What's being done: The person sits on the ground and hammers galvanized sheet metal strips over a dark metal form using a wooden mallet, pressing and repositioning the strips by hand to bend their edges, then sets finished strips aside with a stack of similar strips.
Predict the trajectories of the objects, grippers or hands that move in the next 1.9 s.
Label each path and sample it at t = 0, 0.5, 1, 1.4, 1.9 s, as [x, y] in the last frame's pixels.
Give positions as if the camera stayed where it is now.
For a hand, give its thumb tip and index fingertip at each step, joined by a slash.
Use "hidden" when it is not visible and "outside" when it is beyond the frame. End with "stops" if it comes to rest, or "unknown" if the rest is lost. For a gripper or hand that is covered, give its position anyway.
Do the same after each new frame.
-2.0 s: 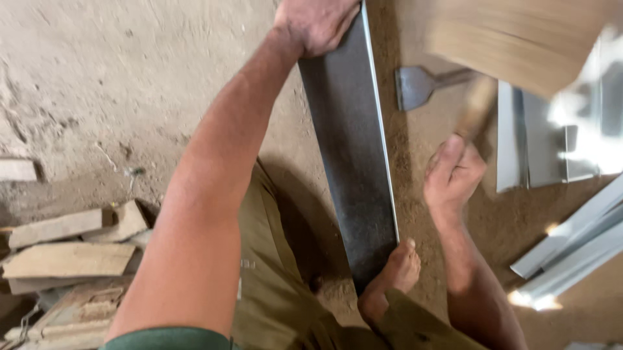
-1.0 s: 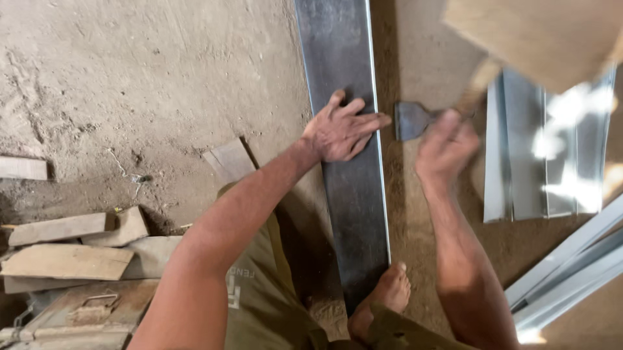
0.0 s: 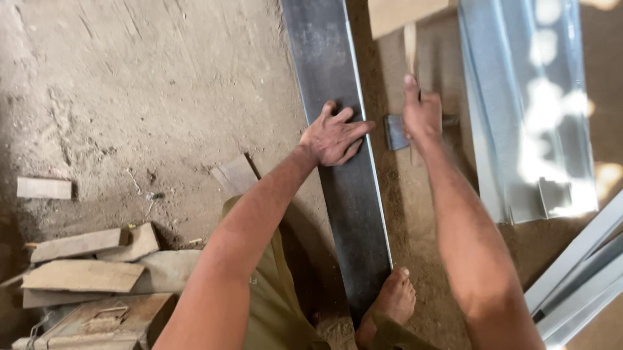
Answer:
wooden mallet: [410, 29] [411, 112] [411, 112] [411, 112] [408, 118]
galvanized sheet metal strip: [365, 122] [370, 143] [349, 101] [334, 93] [331, 80]
left hand: [359, 140]/[375, 119] [397, 185]/[373, 176] [387, 62]/[332, 13] [350, 33]/outside outside
right hand: [410, 79]/[406, 112] [398, 279]/[399, 272] [376, 188]/[384, 174] [363, 210]/[378, 185] [406, 145]/[420, 133]

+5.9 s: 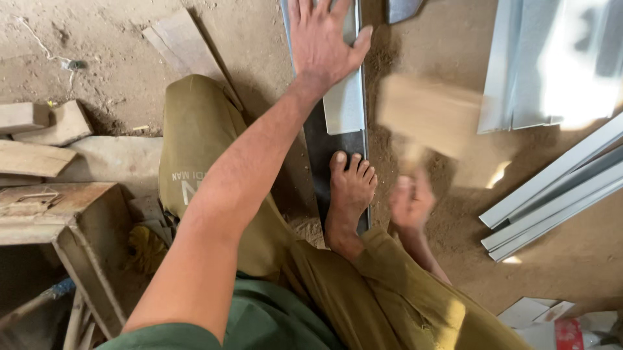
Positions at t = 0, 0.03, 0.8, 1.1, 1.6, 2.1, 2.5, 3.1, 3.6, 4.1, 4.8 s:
wooden mallet: [423, 126] [399, 127] [415, 112] stops
galvanized sheet metal strip: [343, 90] [343, 90] outside outside [345, 100] [318, 7] outside outside outside outside outside
thin metal wire rod: hidden hidden hidden hidden outside [459, 191] hidden hidden hidden hidden [580, 114]
right hand: [407, 176]/[406, 159] [403, 178]/[403, 161] [357, 65]/[365, 46] [381, 91]/[381, 82] [450, 174]/[442, 190] [410, 130]/[427, 119] [373, 144]/[386, 115] [360, 145]/[361, 133] [360, 135]/[361, 124] [352, 127]/[356, 128] [485, 15]/outside

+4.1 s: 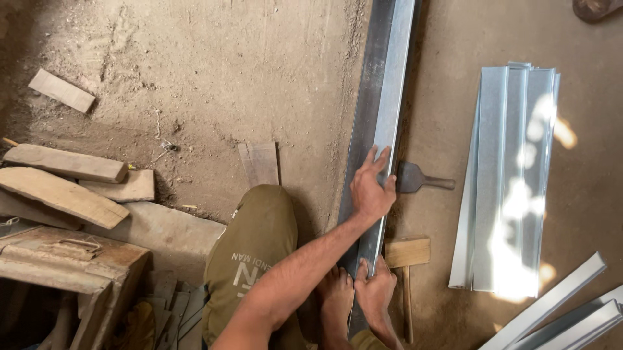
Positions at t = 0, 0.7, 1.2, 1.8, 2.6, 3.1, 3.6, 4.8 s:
galvanized sheet metal strip: [391, 122] [457, 84] [404, 238] [428, 201] outside outside outside hidden
galvanized sheet metal strip: hidden hidden hidden hidden hidden hidden [471, 182] [366, 119]
thin metal wire rod: hidden [526, 294] [399, 32] outside [324, 199] [335, 194] [354, 150] [368, 176]
left hand: [394, 183]/[387, 150] [384, 196]/[378, 181] [392, 151]/[401, 161] [384, 137]/[386, 147] [322, 208]/[323, 216] [325, 121]/[324, 133] [356, 129]/[360, 146] [381, 120]/[375, 110]
right hand: [365, 260]/[366, 262] [465, 216]/[485, 185] [343, 292]/[347, 270] [372, 279]/[380, 257] outside [492, 299]/[512, 299] [462, 254]/[481, 240] [333, 279]/[338, 273]

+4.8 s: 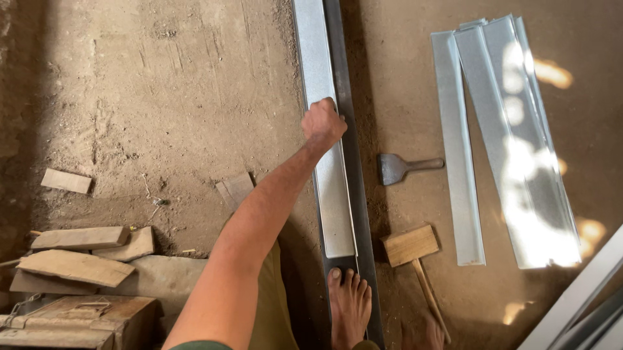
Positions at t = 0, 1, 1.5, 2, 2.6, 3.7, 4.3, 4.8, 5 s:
wooden mallet: [414, 255] outside outside [355, 1] outside outside outside outside outside
thin metal wire rod: [346, 175] [347, 151] [347, 149] [349, 151] [347, 144] stops
left hand: [339, 118]/[331, 111] [336, 95]/[334, 73] [342, 104]/[334, 75] [339, 100]/[335, 76] [342, 103]/[335, 75] stops
right hand: [335, 287]/[340, 279] [363, 61]/[371, 43] [356, 41]/[365, 23] [362, 73]/[370, 54] [356, 35]/[361, 19] [366, 55]/[371, 36] [361, 36]/[367, 22] [367, 64]/[371, 46] [365, 48]/[370, 31]

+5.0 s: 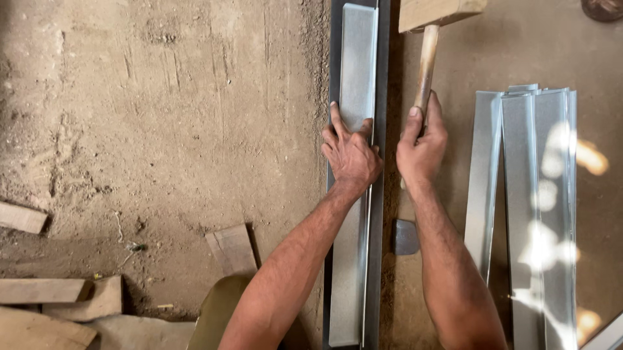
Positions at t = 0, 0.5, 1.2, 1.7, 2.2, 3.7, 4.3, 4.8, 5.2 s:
wooden mallet: [436, 21] [432, 79] [425, 83] [403, 128] [428, 117] [424, 187] [444, 210] [459, 253] [436, 195]
galvanized sheet metal strip: [353, 175] [353, 163] [355, 165] [354, 165] [355, 162] [356, 174] [356, 185] [356, 194] [357, 201]
left hand: [371, 155]/[369, 122] [369, 188]/[367, 154] [370, 186]/[368, 152] [369, 209]/[367, 175] [369, 214]/[368, 182] [367, 263]/[365, 231] [366, 277]/[365, 241] [366, 283]/[365, 249] [366, 290]/[366, 255]
right hand: [410, 109]/[419, 88] [412, 169]/[420, 150] [410, 175]/[416, 156] [406, 215]/[414, 197] [409, 212]/[411, 195] [410, 263]/[409, 246] [405, 285]/[401, 280] [409, 310]/[409, 291] [406, 284]/[401, 270]

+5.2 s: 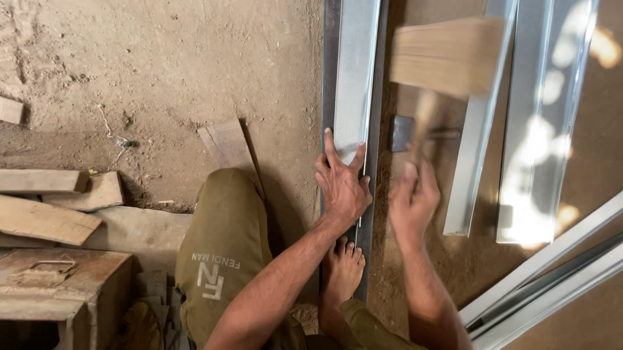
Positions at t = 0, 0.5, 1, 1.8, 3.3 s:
wooden mallet: [440, 73] [445, 128] [439, 179] [399, 157] [408, 215]
galvanized sheet metal strip: [354, 92] [352, 105] [351, 116] [350, 121] [344, 151]
left hand: [361, 183]/[362, 149] [362, 200]/[361, 167] [362, 214]/[361, 183] [358, 230]/[358, 202] [330, 218]/[335, 202]
right hand: [402, 169]/[397, 159] [397, 195]/[393, 189] [391, 230]/[386, 224] [385, 229]/[382, 233] [382, 277]/[378, 276]

